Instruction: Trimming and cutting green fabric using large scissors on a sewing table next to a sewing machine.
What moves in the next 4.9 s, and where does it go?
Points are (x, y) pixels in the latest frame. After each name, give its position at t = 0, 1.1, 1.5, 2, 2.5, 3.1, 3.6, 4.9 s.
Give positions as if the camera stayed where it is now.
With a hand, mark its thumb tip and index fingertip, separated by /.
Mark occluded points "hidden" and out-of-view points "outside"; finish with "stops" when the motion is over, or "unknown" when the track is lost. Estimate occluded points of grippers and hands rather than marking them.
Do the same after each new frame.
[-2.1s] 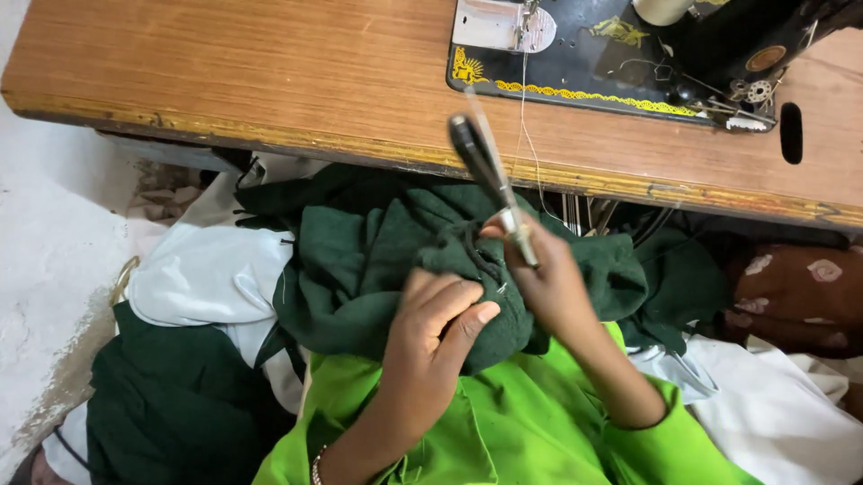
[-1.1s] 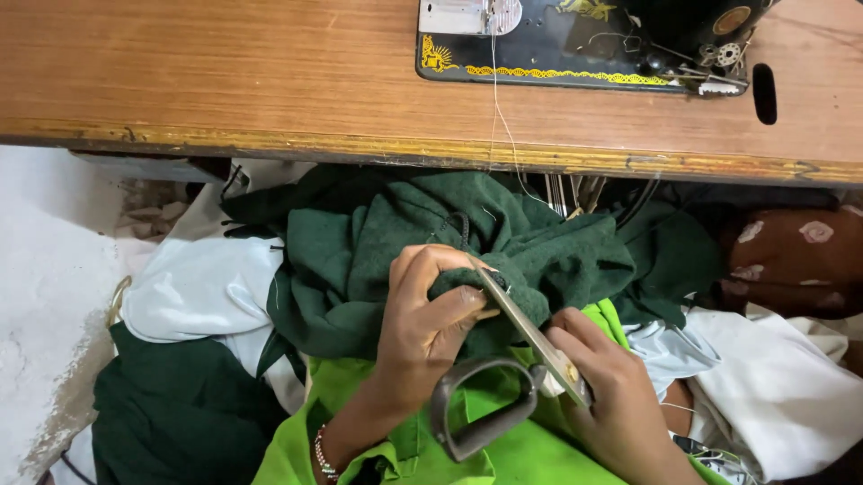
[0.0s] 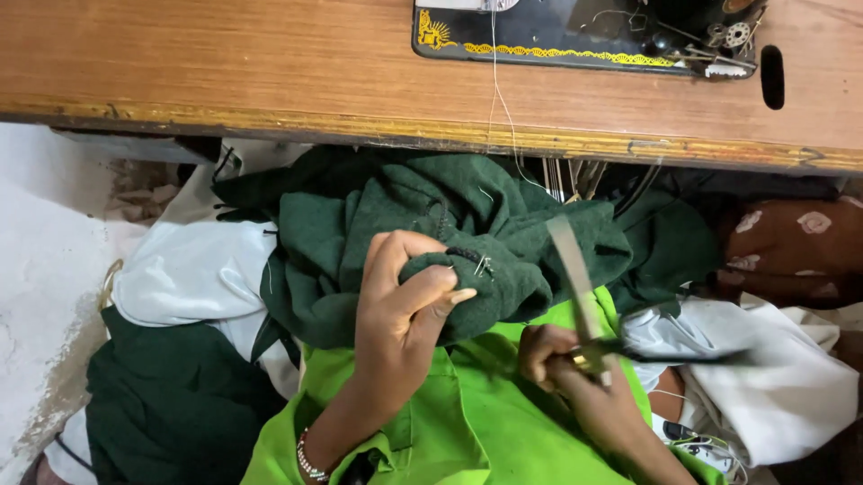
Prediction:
large black-handled scissors: (593, 350) (546, 363) (585, 346) (522, 344) (540, 347) (591, 327) (575, 256) (581, 234)
left hand: (461, 282)/(444, 286) (478, 303)/(469, 302) (457, 281)/(442, 296) (464, 293)/(448, 302) (477, 306)/(461, 317) (481, 283)/(470, 289) (487, 279)/(482, 279) (490, 262)/(492, 259)
right hand: (536, 368)/(538, 381) (528, 360)/(524, 355) (523, 351)/(526, 375) (519, 346)/(509, 353) (512, 346)/(523, 356) (534, 320)/(529, 320) (514, 287)/(514, 270) (521, 266)/(523, 263)

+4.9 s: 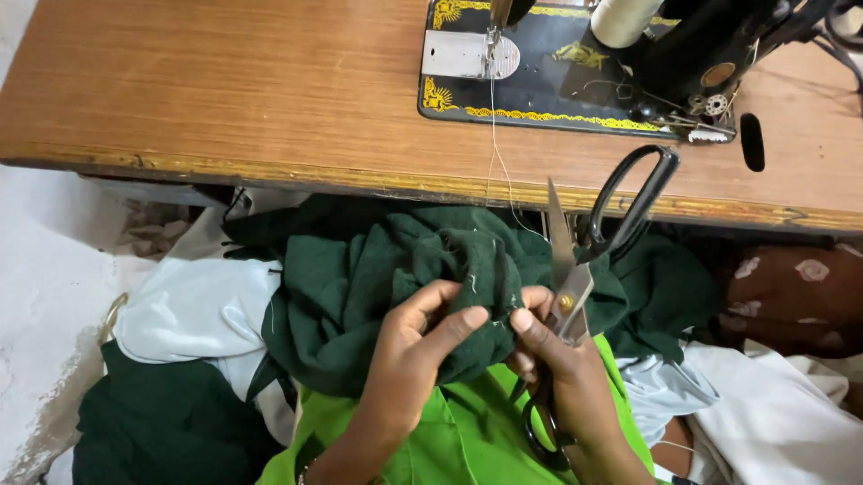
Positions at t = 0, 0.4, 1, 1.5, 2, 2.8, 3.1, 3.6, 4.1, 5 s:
large black-handled scissors: (573, 286) (576, 269) (567, 309) (597, 312) (644, 320) (514, 396) (510, 368) (592, 347) (593, 303) (483, 401)
dark green garment: (418, 290) (419, 283) (435, 291) (425, 302) (429, 300) (432, 307) (427, 304) (425, 303) (446, 299) (434, 292)
left hand: (485, 312)/(488, 309) (493, 319)/(477, 305) (484, 327)/(469, 330) (496, 343)/(485, 336) (493, 331)/(509, 302) (492, 348)/(504, 313) (489, 337)/(497, 318) (461, 321)/(468, 295) (492, 345)/(480, 325) (453, 321)/(467, 298)
right hand: (516, 315)/(518, 312) (517, 296)/(518, 298) (504, 335)/(516, 312) (524, 337)/(529, 333) (579, 348)/(567, 346) (520, 396)/(508, 391) (509, 379)/(503, 378) (537, 345)/(521, 309) (517, 323)/(525, 331) (492, 387)/(491, 387)

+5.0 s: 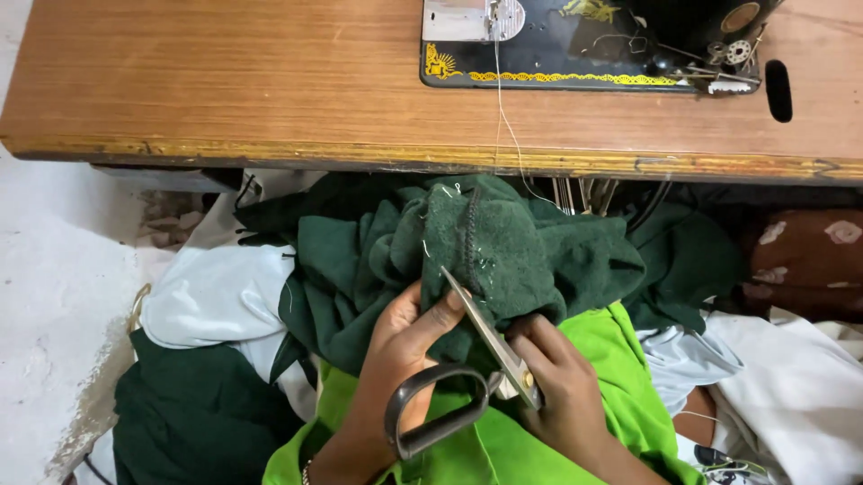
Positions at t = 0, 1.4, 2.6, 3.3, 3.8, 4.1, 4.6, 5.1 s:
large black-handled scissors: (499, 370) (571, 269) (523, 344) (504, 333) (501, 358) (628, 368) (711, 254) (676, 274)
left hand: (465, 290)/(479, 268) (452, 283)/(453, 278) (475, 298)/(478, 276) (483, 309)/(487, 282) (468, 315)/(472, 283) (477, 313)/(483, 290) (505, 318)/(514, 289) (527, 289)/(539, 278)
right hand: (508, 356)/(507, 357) (531, 298)/(528, 277) (540, 342)/(522, 329) (520, 340)/(510, 350) (476, 351)/(491, 364) (540, 326)/(520, 335) (624, 279)/(615, 261) (649, 284)/(633, 258)

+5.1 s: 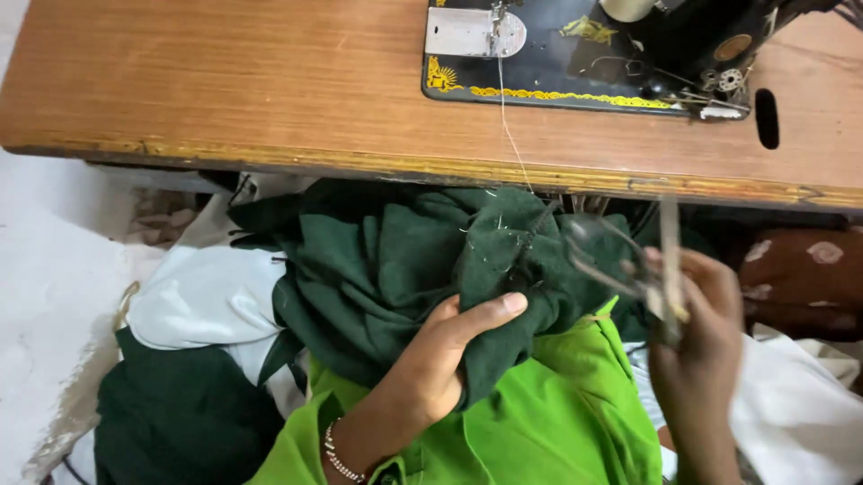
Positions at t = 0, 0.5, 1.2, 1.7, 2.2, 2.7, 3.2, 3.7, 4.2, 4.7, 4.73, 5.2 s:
large black-handled scissors: (663, 294) (569, 370) (576, 369) (567, 370) (619, 294) (674, 321) (545, 371) (548, 370) (555, 374) (580, 362) (596, 361) (598, 294)
dark green garment: (438, 280) (450, 288) (449, 286) (437, 281) (434, 281) (444, 277) (452, 288) stops
left hand: (519, 305)/(531, 293) (534, 336)/(544, 317) (547, 346)/(555, 321) (516, 328)/(524, 305) (524, 324)/(526, 303) (515, 318)/(521, 293) (521, 337)/(530, 308) (522, 333)/(529, 306) (544, 356)/(548, 322) (538, 340)/(541, 316) (535, 337)/(538, 313) (533, 335)/(533, 315)
right hand: (637, 303)/(623, 276) (591, 407)/(569, 385) (553, 383)/(544, 386) (549, 380)/(544, 384) (574, 312)/(563, 282) (612, 304)/(594, 288) (563, 381)/(553, 384) (562, 379)/(554, 377) (556, 374)/(565, 391) (559, 361)/(563, 364) (564, 358)/(562, 351) (559, 322)/(560, 290)

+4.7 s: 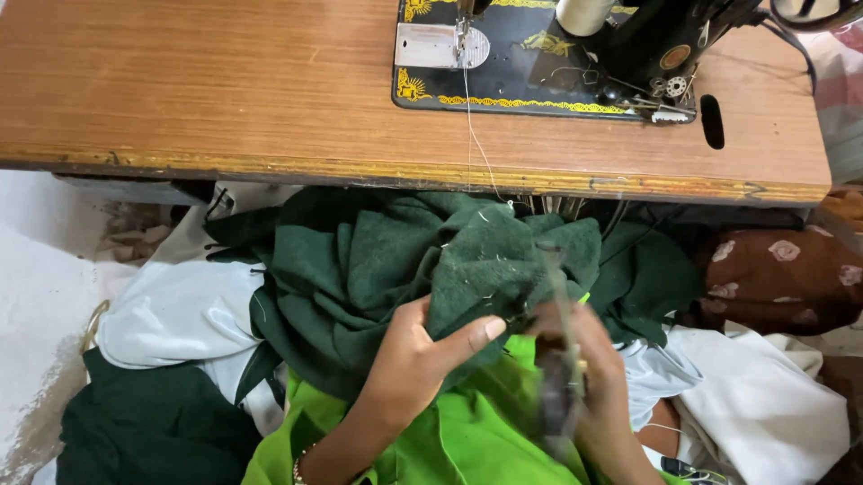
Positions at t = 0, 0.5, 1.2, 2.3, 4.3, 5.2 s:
large black-handled scissors: (564, 350) (563, 285) (529, 261) (489, 348) (666, 180) (494, 336)
dark green garment: (425, 283) (423, 284) (419, 281) (415, 287) (375, 258) (418, 310)
left hand: (502, 326)/(506, 305) (502, 326)/(503, 309) (471, 304)/(456, 274) (455, 303)/(463, 280) outside (459, 279)/(469, 276)
right hand: (533, 348)/(532, 343) (527, 314)/(529, 284) (511, 282)/(502, 263) (486, 353)/(481, 367) (607, 240)/(567, 210) (469, 373)/(451, 351)

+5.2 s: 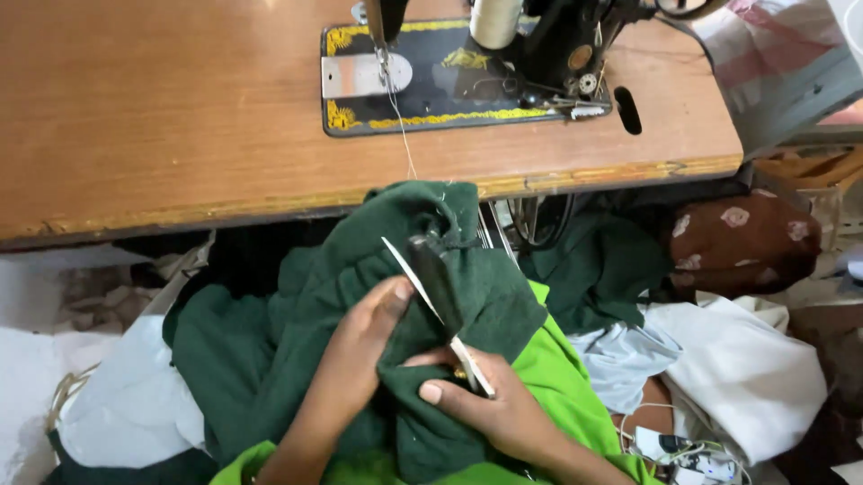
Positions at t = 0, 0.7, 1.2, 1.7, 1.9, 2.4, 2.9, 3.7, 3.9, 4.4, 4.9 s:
large black-handled scissors: (456, 344) (633, 282) (512, 278) (535, 267) (538, 257) (538, 254) (620, 346) (525, 397) (512, 374) (490, 331) (564, 273)
dark green garment: (378, 330) (398, 337) (368, 339) (365, 353) (359, 349) (354, 346) (367, 337) (361, 343) (360, 345) (357, 352) (351, 354)
left hand: (412, 294)/(426, 289) (446, 286)/(436, 283) (471, 308)/(465, 313) (428, 290)/(420, 306) (425, 290)/(423, 297) (438, 269)/(422, 292) (467, 302)/(477, 304) (469, 327)/(472, 322) (479, 337)/(479, 333) (459, 329)/(463, 312) (437, 305)/(445, 305)
right hand: (434, 384)/(417, 365) (588, 301)/(574, 276) (481, 304)/(481, 317) (473, 309)/(489, 305) (474, 298)/(488, 289) (481, 279)/(488, 277) (519, 296)/(508, 271) (507, 429)/(514, 420) (499, 399)/(510, 411) (468, 372)/(497, 392) (500, 314)/(491, 278)

